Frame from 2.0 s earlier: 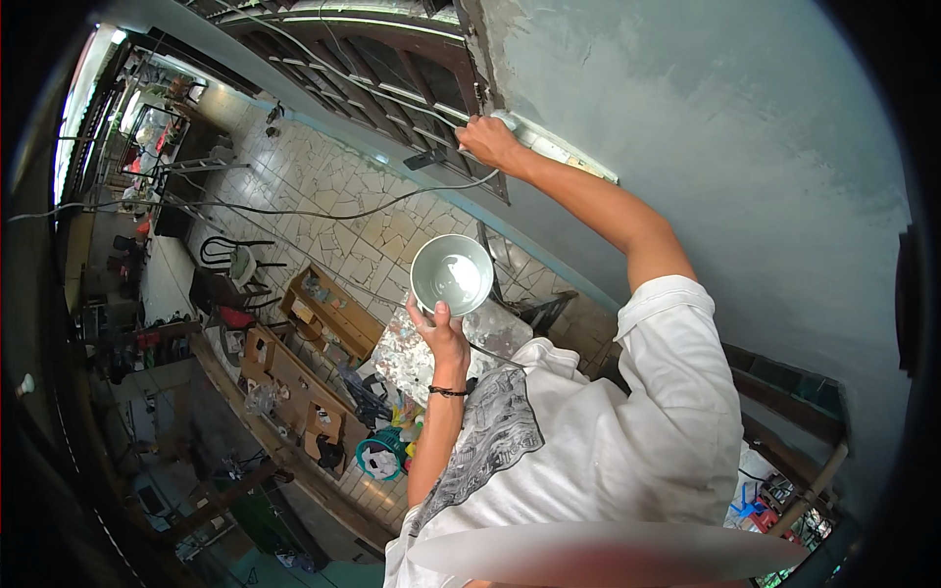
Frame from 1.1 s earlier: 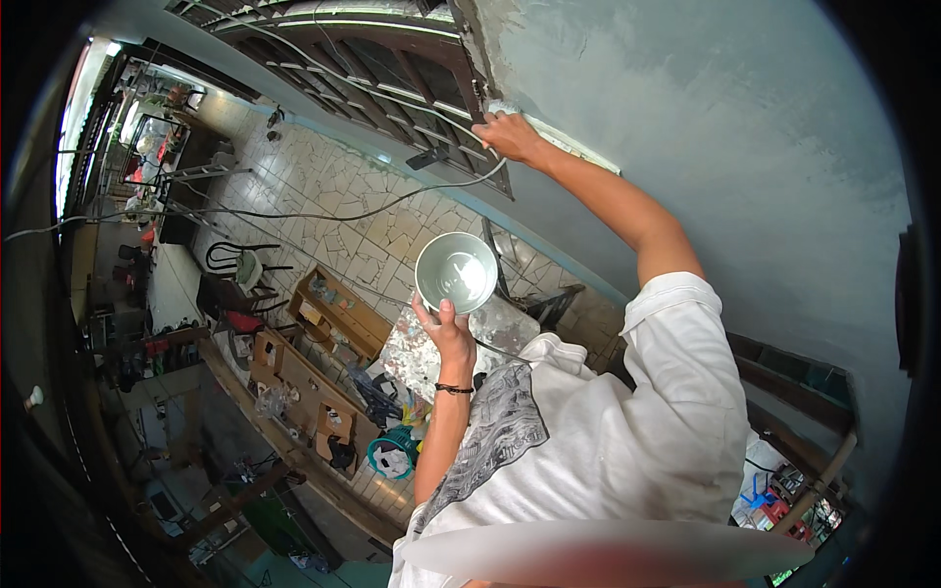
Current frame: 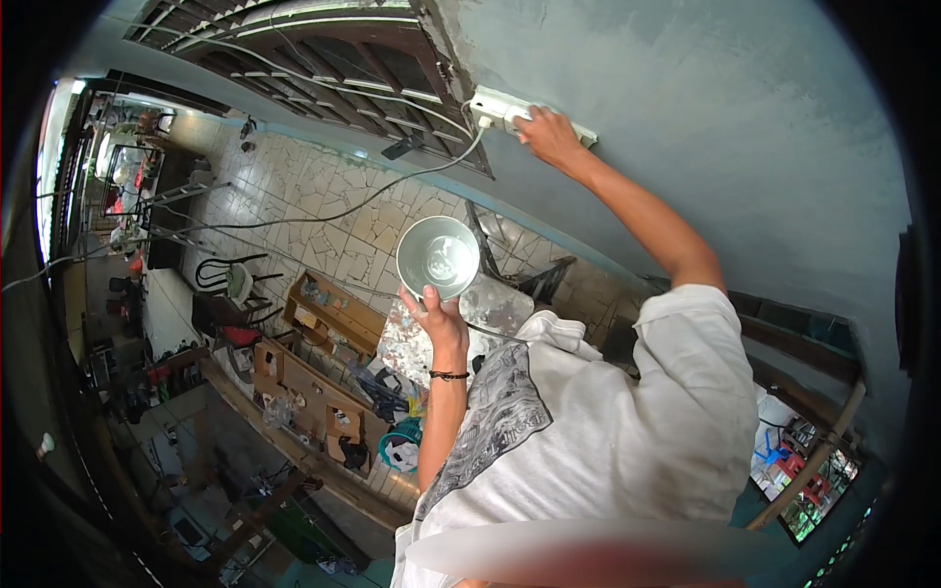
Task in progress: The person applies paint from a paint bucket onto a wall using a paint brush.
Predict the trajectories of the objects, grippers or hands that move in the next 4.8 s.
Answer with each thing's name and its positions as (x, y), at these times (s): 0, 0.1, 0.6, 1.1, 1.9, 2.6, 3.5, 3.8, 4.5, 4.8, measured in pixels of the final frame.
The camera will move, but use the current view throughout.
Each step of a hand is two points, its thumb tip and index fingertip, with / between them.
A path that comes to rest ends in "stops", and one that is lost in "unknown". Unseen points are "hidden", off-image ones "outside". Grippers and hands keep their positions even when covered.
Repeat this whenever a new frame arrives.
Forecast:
paint brush with orange-tipped handle: (520, 118) (566, 133) (508, 105) (528, 118) (544, 129) (589, 132) (600, 135) (587, 152) (625, 80) (662, 45)
right hand: (526, 136)/(521, 124) (543, 145)/(540, 133) (505, 131)/(495, 122) (529, 141)/(521, 131) (544, 155)/(533, 142) (587, 151)/(579, 140) (597, 161)/(589, 149) (591, 167)/(588, 158) (635, 98)/(629, 81) (657, 81)/(651, 69)

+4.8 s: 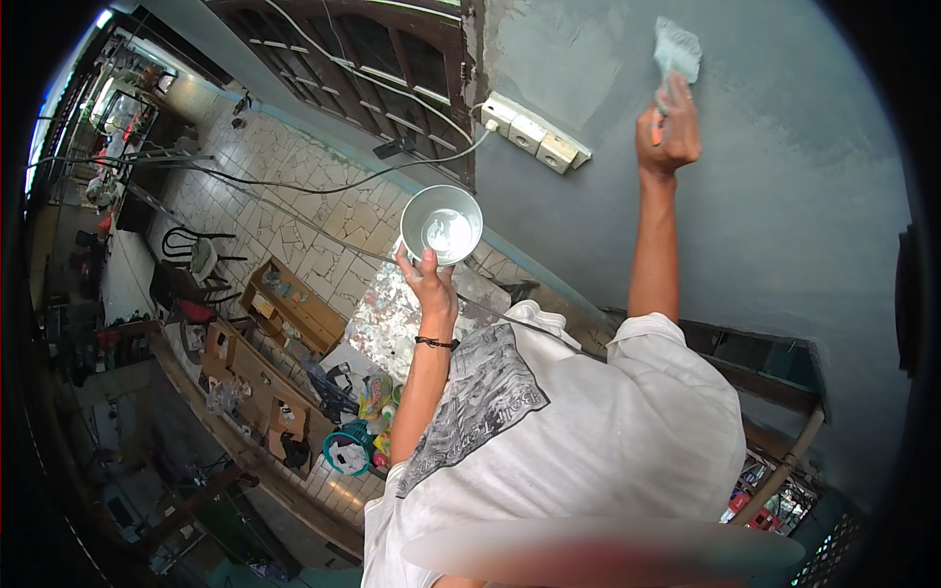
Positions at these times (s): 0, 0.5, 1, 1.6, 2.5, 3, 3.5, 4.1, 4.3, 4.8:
paint brush with orange-tipped handle: (672, 73) (596, 148) (620, 77) (590, 108) (650, 33) (571, 128) (595, 102) (574, 138) (562, 146) (605, 79)
right hand: (662, 102)/(660, 91) (594, 166)/(593, 149) (624, 79)/(628, 75) (581, 133)/(577, 117) (638, 65)/(631, 49) (566, 146)/(564, 128) (600, 110)/(600, 104) (570, 158)/(567, 137) (565, 156)/(563, 139) (606, 88)/(605, 82)

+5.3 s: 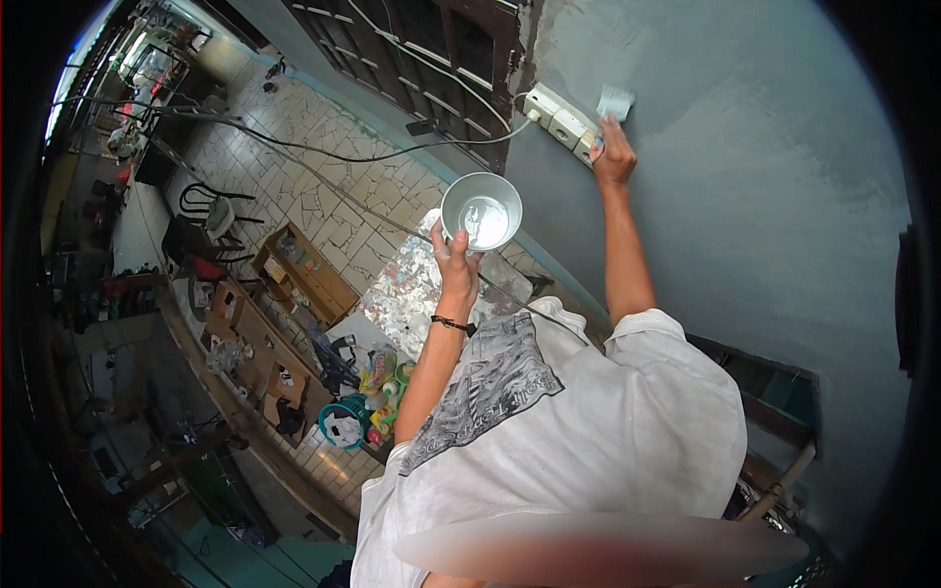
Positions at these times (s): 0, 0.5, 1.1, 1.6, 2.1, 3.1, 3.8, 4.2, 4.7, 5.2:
small white paint bucket: (481, 212) (478, 207) (490, 206) (491, 215) (494, 215) (494, 213) (497, 200) stops
paint brush with orange-tipped handle: (610, 115) (591, 141) (537, 178) (506, 208) (515, 205) (536, 201) (557, 188) (619, 101) (620, 75) (612, 91)
left hand: (460, 230)/(447, 211) (460, 228)/(449, 210) (490, 232)/(456, 201) (514, 246)/(458, 203) (526, 246)/(460, 204) (525, 240)/(456, 203) (509, 225)/(458, 198) (495, 224)/(459, 203) stops
right hand: (604, 139)/(602, 118) (596, 142)/(612, 147) (547, 174)/(562, 164) (502, 212)/(520, 201) (509, 209)/(532, 199) (535, 200)/(554, 198) (582, 182)/(578, 180) (623, 102)/(632, 97) (621, 82)/(627, 75) (611, 88)/(614, 82)

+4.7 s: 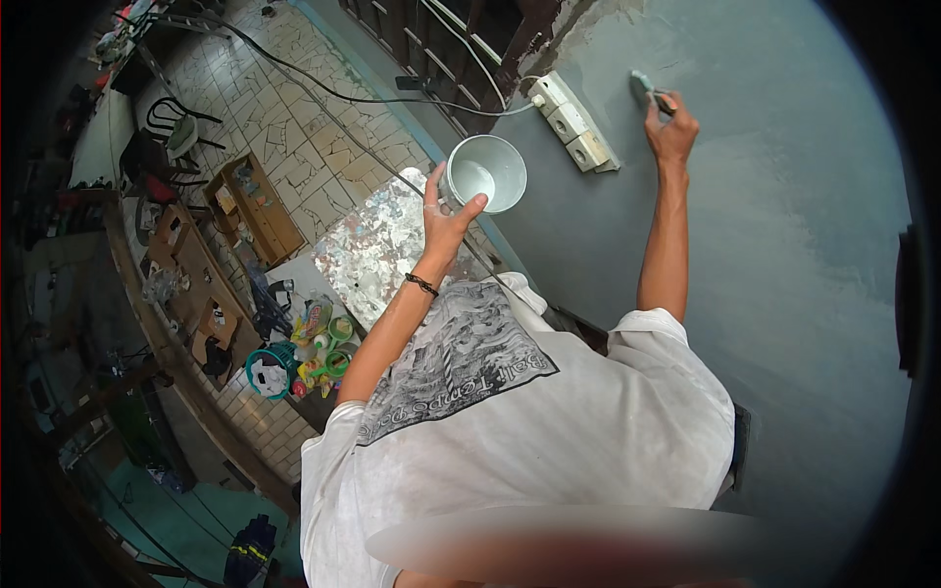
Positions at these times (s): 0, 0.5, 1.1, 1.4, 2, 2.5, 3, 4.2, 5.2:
paint brush with orange-tipped handle: (650, 93) (633, 103) (620, 112) (723, 43) (595, 115) (741, 63) (596, 90) (611, 39) (584, 39)
left hand: (484, 198)/(449, 167) (484, 201)/(449, 168) (483, 201)/(450, 164) (482, 200)/(449, 168) (480, 204)/(450, 168) (478, 205)/(448, 169) (481, 208)/(451, 169) stops
right hand: (648, 99)/(656, 95) (633, 101)/(638, 96) (624, 111)/(628, 108) (717, 51)/(722, 44) (602, 120)/(602, 112) (718, 85)/(720, 65) (596, 94)/(596, 85) (613, 48)/(606, 34) (581, 41)/(578, 32)

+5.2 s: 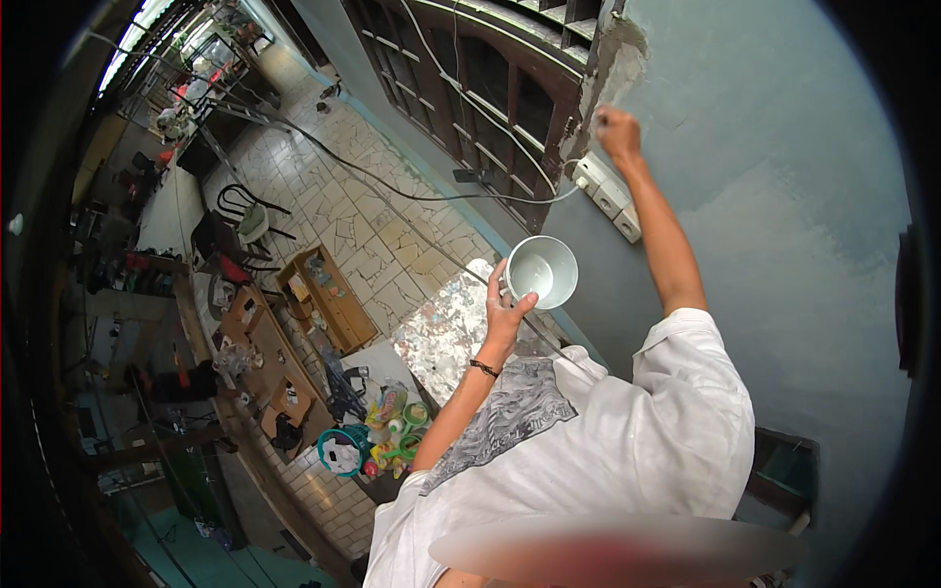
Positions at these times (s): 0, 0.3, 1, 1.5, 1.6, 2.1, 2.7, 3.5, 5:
small white paint bucket: (540, 272) (537, 274) (536, 273) (537, 272) (539, 270) (536, 274) (435, 337) (448, 341) (448, 341)
paint brush with orange-tipped handle: (601, 118) (628, 61) (583, 141) (621, 57) (620, 78) (594, 152) (619, 181) (578, 196) (571, 201)
left hand: (534, 296)/(506, 262) (535, 296)/(504, 261) (535, 297)/(505, 262) (534, 296)/(505, 262) (536, 294)/(507, 261) (531, 296)/(505, 264) (423, 352)/(422, 340) (443, 389)/(424, 400) (473, 569)/(389, 482)
right hand: (599, 120)/(595, 111) (624, 72)/(622, 61) (591, 146)/(589, 142) (616, 88)/(610, 75) (609, 110)/(603, 98) (601, 155)/(601, 152) (644, 195)/(649, 190) (597, 203)/(605, 195) (588, 207)/(596, 196)

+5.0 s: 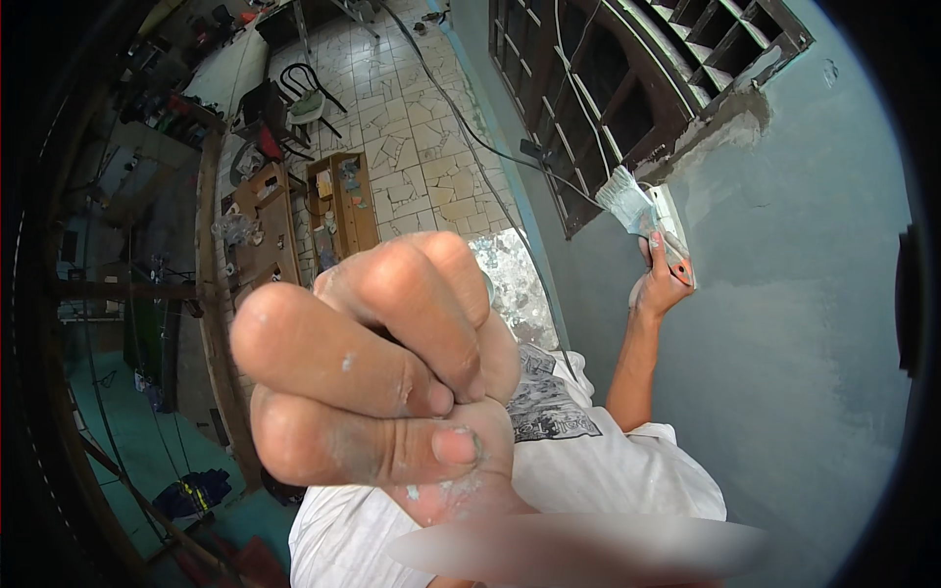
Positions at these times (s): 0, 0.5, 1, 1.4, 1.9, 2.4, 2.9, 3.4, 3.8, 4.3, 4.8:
small white paint bucket: (464, 293) (464, 293) (464, 293) (464, 293) (464, 293) (465, 289) (439, 288) (453, 283) (477, 267) (500, 248) (521, 244)
paint brush with orange-tipped handle: (644, 220) (642, 219) (636, 214) (594, 215) (474, 278) (485, 281) (460, 285) (472, 275) (527, 257) (558, 246) (669, 218)
left hand: (531, 577)/(456, 450) (572, 543)/(483, 463) (522, 518)/(451, 473) (379, 219)/(367, 234) (467, 330)/(431, 285) (486, 310)/(451, 270) (462, 289)/(435, 250) (474, 290)/(441, 245) (491, 278)/(461, 235) (517, 270)/(477, 219) (531, 279)/(491, 218)
right hand: (657, 234)/(668, 228) (653, 231)/(666, 225) (651, 229)/(662, 223) (613, 229)/(622, 220) (480, 280)/(482, 272) (489, 283)/(496, 277) (479, 286)/(462, 281) (482, 278)/(483, 267) (534, 251)/(551, 255) (588, 245)/(587, 244) (697, 236)/(702, 231)

